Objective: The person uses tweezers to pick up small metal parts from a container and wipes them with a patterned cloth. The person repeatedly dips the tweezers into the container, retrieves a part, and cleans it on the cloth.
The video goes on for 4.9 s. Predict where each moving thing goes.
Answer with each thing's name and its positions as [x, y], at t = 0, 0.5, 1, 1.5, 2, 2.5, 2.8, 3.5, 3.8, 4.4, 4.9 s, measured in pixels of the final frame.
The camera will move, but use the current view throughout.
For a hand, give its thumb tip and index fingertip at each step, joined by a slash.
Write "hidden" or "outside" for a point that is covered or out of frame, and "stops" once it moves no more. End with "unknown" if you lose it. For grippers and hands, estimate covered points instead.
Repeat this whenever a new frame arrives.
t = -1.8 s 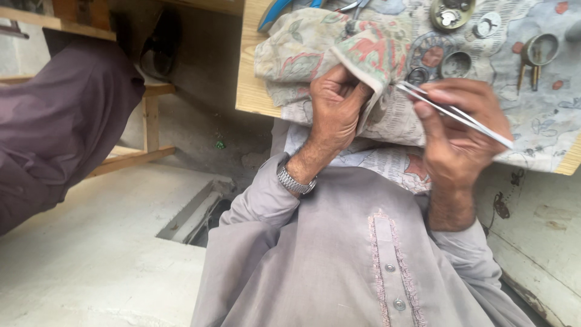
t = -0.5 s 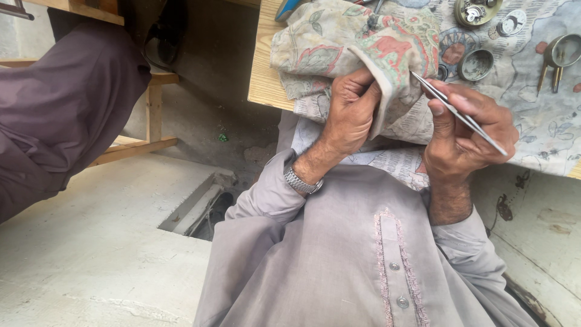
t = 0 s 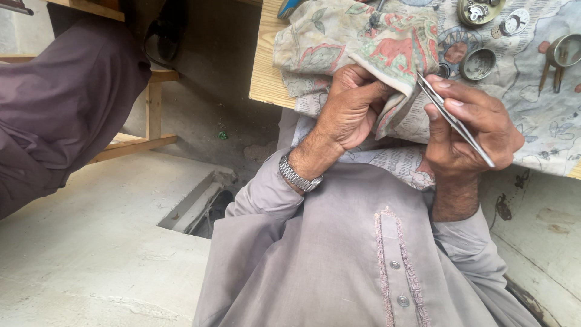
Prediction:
metal tweezers: [456, 120] [470, 118] [468, 120] [474, 115] [559, 65] outside [534, 100] [515, 83] [506, 87] [547, 100] [515, 112]
small round metal container: [478, 64] [478, 64] [478, 64] [478, 64] [478, 64] [478, 64] [478, 64] [486, 66] [485, 69] [506, 65] [506, 65]
left hand: [391, 78]/[398, 71] [400, 74]/[409, 73] [402, 72]/[411, 72] [405, 71]/[414, 78] [353, 47]/[371, 48] [361, 47]/[372, 40] stops
right hand: [427, 104]/[453, 98] [438, 103]/[469, 97] [439, 104]/[464, 98] [448, 102]/[472, 98] [511, 62]/[566, 51] [535, 76]/outside [491, 94]/[544, 78] [453, 87]/[511, 65] [461, 93]/[502, 76] [508, 103]/[529, 83] [499, 102]/[506, 97]

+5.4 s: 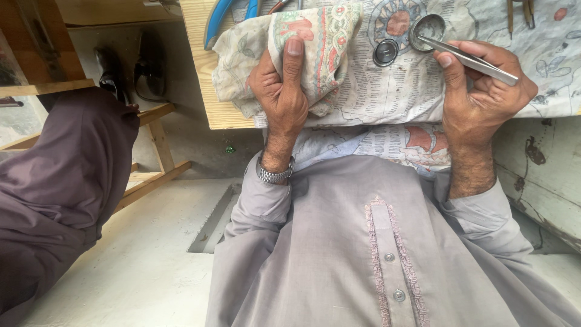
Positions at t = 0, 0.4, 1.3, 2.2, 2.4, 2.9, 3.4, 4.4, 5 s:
metal tweezers: [468, 59] [465, 59] [424, 86] [402, 100] [407, 84] [417, 70] [413, 86] [403, 83] [433, 74]
patterned cloth: [289, 55] [289, 54] [307, 53] [300, 51] stops
left hand: [293, 48]/[306, 36] [293, 48]/[307, 38] [314, 60]/[340, 52] [330, 66]/[334, 51] [328, 62]/[332, 52] [336, 66]/[336, 56] [331, 62]/[336, 51] [319, 53]/[343, 52] [318, 51]/[346, 57]
right hand: [444, 56]/[463, 44] [442, 57]/[460, 45] [402, 78]/[427, 68] [364, 90]/[387, 79] [355, 86]/[383, 68] [362, 72]/[382, 60] [374, 78]/[394, 60] [369, 79]/[390, 62] [405, 63]/[428, 50]

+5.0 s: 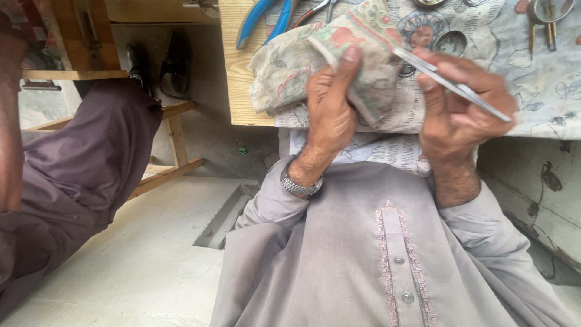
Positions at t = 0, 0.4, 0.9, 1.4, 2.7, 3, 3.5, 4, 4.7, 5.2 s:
metal tweezers: [451, 84] [491, 21] [526, 37] [486, 73] [481, 75] [482, 75] [477, 85] [489, 83] [430, 87] [418, 101]
patterned cloth: [327, 56] [306, 63] [310, 62] [311, 60] [314, 62] [312, 62] [312, 63] [332, 67] [338, 63] [328, 61]
left hand: [344, 58]/[368, 65] [282, 52]/[307, 51] [295, 51]/[314, 42] [299, 50]/[319, 47] [304, 54]/[321, 56] [303, 53]/[320, 54] [305, 53]/[323, 58] [343, 57]/[369, 64] [336, 69]/[359, 57] [353, 67]/[359, 57]
right hand: [426, 73]/[448, 62] [463, 20]/[470, 13] [483, 35]/[495, 23] [463, 67]/[477, 60] [459, 73]/[474, 64] [461, 73]/[474, 65] [457, 75]/[468, 76] [463, 77]/[482, 72] [399, 78]/[421, 70] [388, 86]/[408, 80]

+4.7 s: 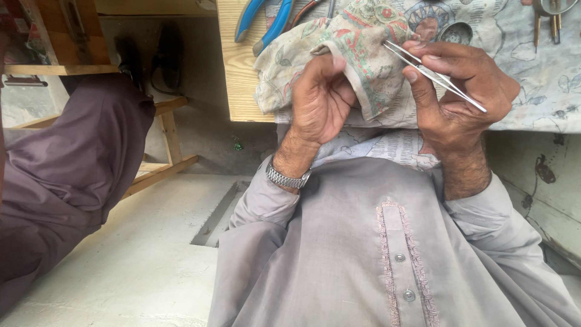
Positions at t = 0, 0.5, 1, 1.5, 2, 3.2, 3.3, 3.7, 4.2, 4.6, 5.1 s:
metal tweezers: [435, 76] [423, 91] [442, 71] [455, 60] [436, 70] [460, 83] [462, 82] [425, 90] [443, 89] [436, 87] [442, 92]
patterned cloth: [338, 53] [328, 51] [325, 48] [326, 47] [326, 48] [327, 51] [329, 50] [333, 58] stops
left hand: [336, 59]/[360, 47] [354, 58]/[360, 47] [355, 61]/[363, 58] [368, 62]/[370, 57] [365, 59]/[367, 52] [367, 57]/[370, 48] [366, 57]/[370, 51] [347, 59]/[365, 54] [366, 58]/[386, 63] [367, 58]/[384, 62] [360, 64]/[378, 66]
right hand: [403, 67]/[426, 59] [391, 76]/[413, 69] [392, 71]/[411, 61] [397, 64]/[416, 57] [391, 66]/[406, 59] [415, 80]/[436, 62] [416, 76]/[438, 59] [393, 80]/[412, 70] [410, 83]/[432, 71] [404, 81]/[428, 69] [409, 82]/[432, 75]

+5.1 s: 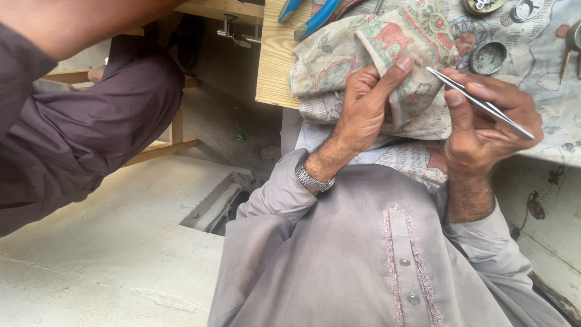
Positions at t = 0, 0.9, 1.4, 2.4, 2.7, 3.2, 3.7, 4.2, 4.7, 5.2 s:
metal tweezers: [480, 103] [468, 119] [476, 117] [478, 101] [459, 101] [465, 96] [467, 94] [563, 30] outside [533, 84]
patterned cloth: [374, 60] [375, 61] [371, 54] [367, 56] [371, 58] [372, 56] [373, 56] [356, 58] [361, 57] [367, 58]
left hand: [398, 68]/[414, 73] [403, 75]/[418, 77] [398, 73]/[405, 68] [386, 69]/[395, 65] [372, 66]/[398, 62] [399, 62]/[411, 70] [401, 62]/[412, 69] [333, 47]/[349, 37] [350, 48]/[361, 36] [357, 48]/[364, 36]
right hand: [449, 89]/[473, 86] [434, 97]/[457, 101] [437, 103]/[459, 95] [443, 88]/[462, 76] [427, 90]/[447, 80] [436, 86]/[455, 77] [441, 85]/[460, 78] [515, 35]/[562, 16] [546, 59]/[571, 45] [511, 82]/[526, 76]

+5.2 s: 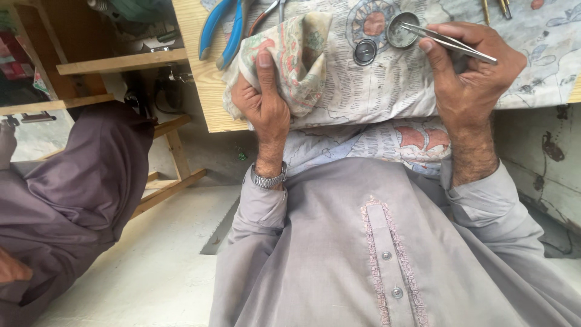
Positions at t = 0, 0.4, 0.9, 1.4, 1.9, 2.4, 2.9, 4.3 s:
metal tweezers: [448, 42] [446, 41] [444, 52] [415, 89] [390, 77] [397, 78] [383, 90] [375, 98]
patterned cloth: [281, 64] [283, 65] [288, 69] [304, 61] [304, 56] [296, 53] [289, 56] [295, 60]
left hand: [265, 59]/[273, 44] [280, 69]/[296, 62] [291, 72]/[311, 66] [312, 56]/[339, 56] [326, 80]/[330, 68] [329, 66]/[324, 51] [315, 79]/[316, 69] [313, 68]/[325, 67]
right hand: [426, 45]/[439, 35] [425, 46]/[436, 35] [422, 51]/[434, 43] [388, 77]/[405, 66] [360, 68]/[380, 58] [362, 73]/[380, 64] [341, 89]/[361, 74] [341, 87]/[361, 74]

